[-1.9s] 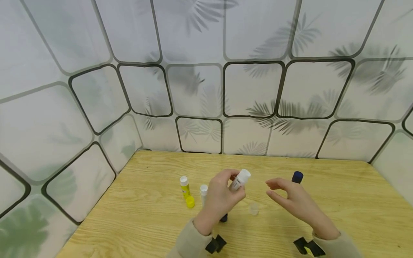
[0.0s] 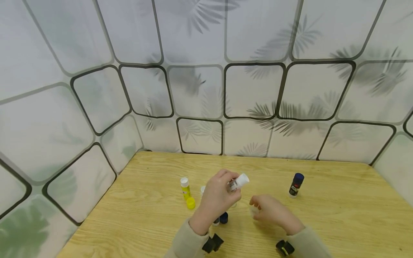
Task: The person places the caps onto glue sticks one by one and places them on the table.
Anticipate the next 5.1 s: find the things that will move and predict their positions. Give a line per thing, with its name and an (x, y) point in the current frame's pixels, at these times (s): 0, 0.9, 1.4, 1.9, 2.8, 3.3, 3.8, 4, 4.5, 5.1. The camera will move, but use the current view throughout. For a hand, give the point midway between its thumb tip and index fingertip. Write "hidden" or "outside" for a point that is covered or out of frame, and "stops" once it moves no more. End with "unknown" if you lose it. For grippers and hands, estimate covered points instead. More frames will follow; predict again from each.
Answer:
white glue stick: (237, 183) (238, 186) (239, 186) (240, 187) (243, 189) (244, 190) (244, 190) (244, 190) (246, 192) (247, 194)
translucent cap: (255, 211) (256, 213) (260, 205) (262, 202) (266, 191) stops
right hand: (252, 211) (254, 212) (258, 205) (260, 202) (261, 191) (264, 191) stops

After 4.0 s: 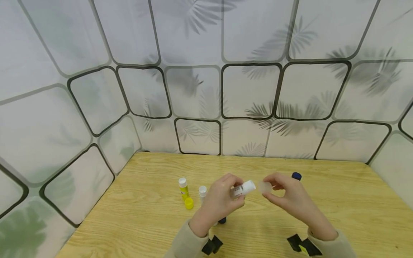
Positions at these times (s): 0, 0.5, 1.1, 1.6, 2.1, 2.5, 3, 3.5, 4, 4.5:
translucent cap: (265, 187) (263, 187) (262, 188) (261, 189) (259, 190) stops
left hand: (243, 190) (245, 191) (247, 193) (249, 194) stops

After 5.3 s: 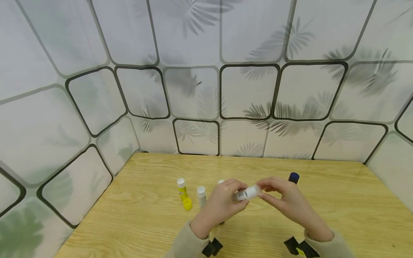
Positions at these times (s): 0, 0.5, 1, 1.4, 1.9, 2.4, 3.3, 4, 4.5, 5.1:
white glue stick: (247, 193) (247, 194) (246, 192) (246, 192) (247, 192) (252, 190) (258, 182) (269, 179) (272, 180) (273, 184)
translucent cap: (255, 190) (254, 189) (253, 185) (253, 186) (254, 185) (261, 182) (267, 172) (275, 170) (277, 172) (276, 176)
left hand: (248, 195) (249, 197) (249, 194) (249, 195) (250, 194) (250, 195) (246, 184) stops
right hand: (256, 189) (255, 189) (252, 184) (251, 186) (251, 186) (258, 182) (265, 172) (272, 171) (275, 173) (274, 175)

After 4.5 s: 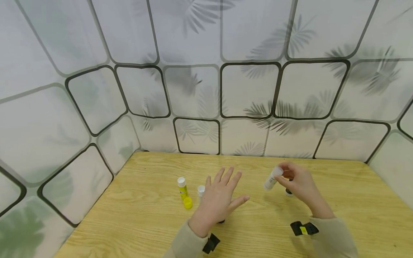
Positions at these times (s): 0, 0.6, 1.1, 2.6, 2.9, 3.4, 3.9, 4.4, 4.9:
white glue stick: (272, 179) (273, 183) (274, 184) stops

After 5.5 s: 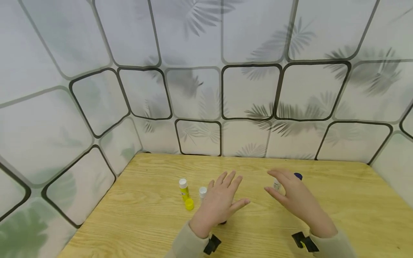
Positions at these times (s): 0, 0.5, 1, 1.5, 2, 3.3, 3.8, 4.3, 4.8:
dark-labelled glue stick: hidden hidden hidden (215, 216) (215, 216) (214, 215) (215, 215) (213, 205) (210, 193)
left hand: (246, 187) (246, 188) (243, 188) (228, 194) (224, 206) (213, 216) (214, 216) (214, 206) (213, 195)

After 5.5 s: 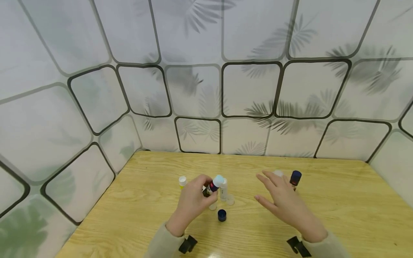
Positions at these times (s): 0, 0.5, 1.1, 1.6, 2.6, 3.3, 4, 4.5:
dark blue cap: (222, 216) (222, 216) (222, 216) (222, 216) (221, 217) (224, 220) (227, 214) (230, 205)
right hand: (255, 186) (239, 189) (223, 197) (219, 208) (222, 220) (224, 222) (226, 216) (228, 207)

